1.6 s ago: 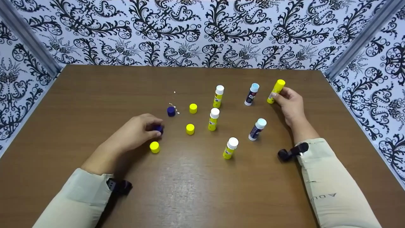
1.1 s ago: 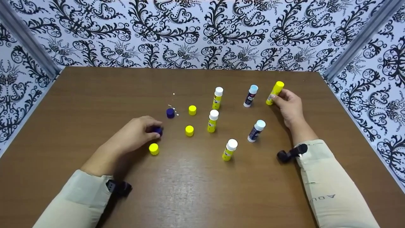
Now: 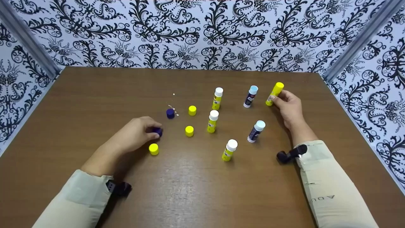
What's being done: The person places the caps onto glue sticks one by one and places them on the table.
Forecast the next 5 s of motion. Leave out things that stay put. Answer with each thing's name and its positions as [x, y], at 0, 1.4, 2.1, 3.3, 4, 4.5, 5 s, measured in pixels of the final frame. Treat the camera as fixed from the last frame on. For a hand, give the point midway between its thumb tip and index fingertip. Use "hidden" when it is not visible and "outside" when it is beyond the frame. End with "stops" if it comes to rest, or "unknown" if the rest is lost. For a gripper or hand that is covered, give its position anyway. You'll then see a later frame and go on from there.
right hand: [273, 95] [274, 95] [275, 94] [281, 96] stops

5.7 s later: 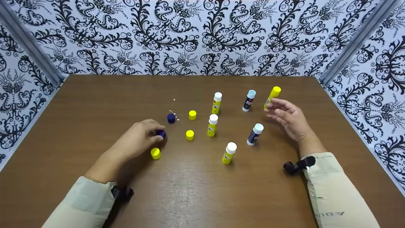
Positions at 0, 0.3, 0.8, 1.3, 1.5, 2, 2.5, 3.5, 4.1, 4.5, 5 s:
right hand: [273, 106] [271, 108] [267, 115] [263, 121] [261, 122] [259, 129] [256, 134] [254, 136] [253, 135] [253, 134] [255, 131]

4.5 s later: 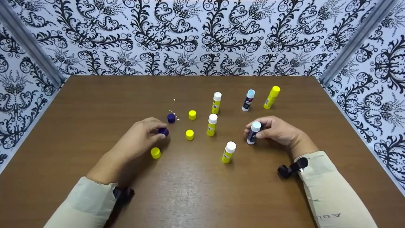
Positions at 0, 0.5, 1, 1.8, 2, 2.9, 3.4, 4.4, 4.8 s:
dark blue glue stick cap: [163, 132] [165, 129] [170, 122] [188, 116] [190, 116] [194, 115] [197, 116] [199, 117] [201, 118]
dark blue glue stick: [253, 134] [255, 130] [255, 128] [254, 124] [254, 124] [251, 124] stops
left hand: [168, 133] [170, 130] [175, 125] [192, 120] [195, 120] [197, 118] [199, 121] [201, 122] [203, 123]
right hand: [253, 133] [254, 131] [254, 128] [252, 121] [253, 122] [249, 122] [250, 122] [248, 123] [246, 124]

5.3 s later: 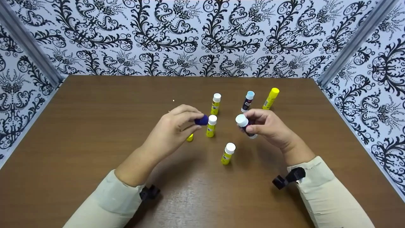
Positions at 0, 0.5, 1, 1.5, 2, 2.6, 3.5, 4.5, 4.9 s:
dark blue glue stick cap: [202, 120] [203, 121] [205, 123] [206, 124] [209, 126] [212, 128] [216, 133] [218, 137] [218, 136]
dark blue glue stick: [247, 127] [246, 128] [244, 129] [242, 131] [241, 131] [239, 132] [235, 136] stops
left hand: [204, 125] [206, 126] [207, 128] [208, 130] [210, 132] [213, 134] [217, 139] stops
right hand: [244, 126] [243, 128] [241, 130] [239, 131] [237, 132] [235, 134] [230, 139] [227, 141] [226, 141]

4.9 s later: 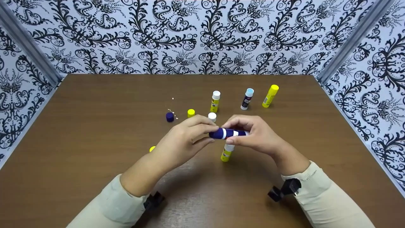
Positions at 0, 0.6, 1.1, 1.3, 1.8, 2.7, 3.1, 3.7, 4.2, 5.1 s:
dark blue glue stick cap: [217, 134] [218, 134] [218, 134] [219, 134] [219, 133] [225, 125] [230, 119] [237, 107] [247, 98] [267, 83]
dark blue glue stick: [234, 134] [233, 134] [234, 133] [234, 133] [235, 133] [241, 126] [243, 122] [248, 113] [255, 105] [270, 93]
left hand: [218, 138] [220, 138] [220, 140] [221, 140] [222, 138] [228, 128] [231, 121] [220, 109] [206, 100] [192, 96]
right hand: [226, 138] [226, 138] [225, 138] [225, 138] [226, 137] [231, 129] [235, 124] [243, 115] [250, 107] [267, 92]

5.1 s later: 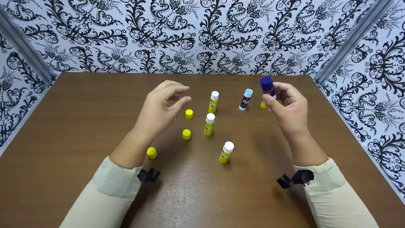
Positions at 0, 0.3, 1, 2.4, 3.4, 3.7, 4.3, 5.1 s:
dark blue glue stick cap: [266, 84] [274, 80] [287, 81] [287, 89] [282, 90] stops
dark blue glue stick: [270, 94] [276, 92] [284, 94] [282, 99] [276, 100] stops
left hand: [191, 96] [191, 96] [179, 105] [166, 123] [166, 129] [166, 131] [164, 136] [164, 139]
right hand: [267, 93] [275, 88] [285, 89] [283, 95] [278, 97] stops

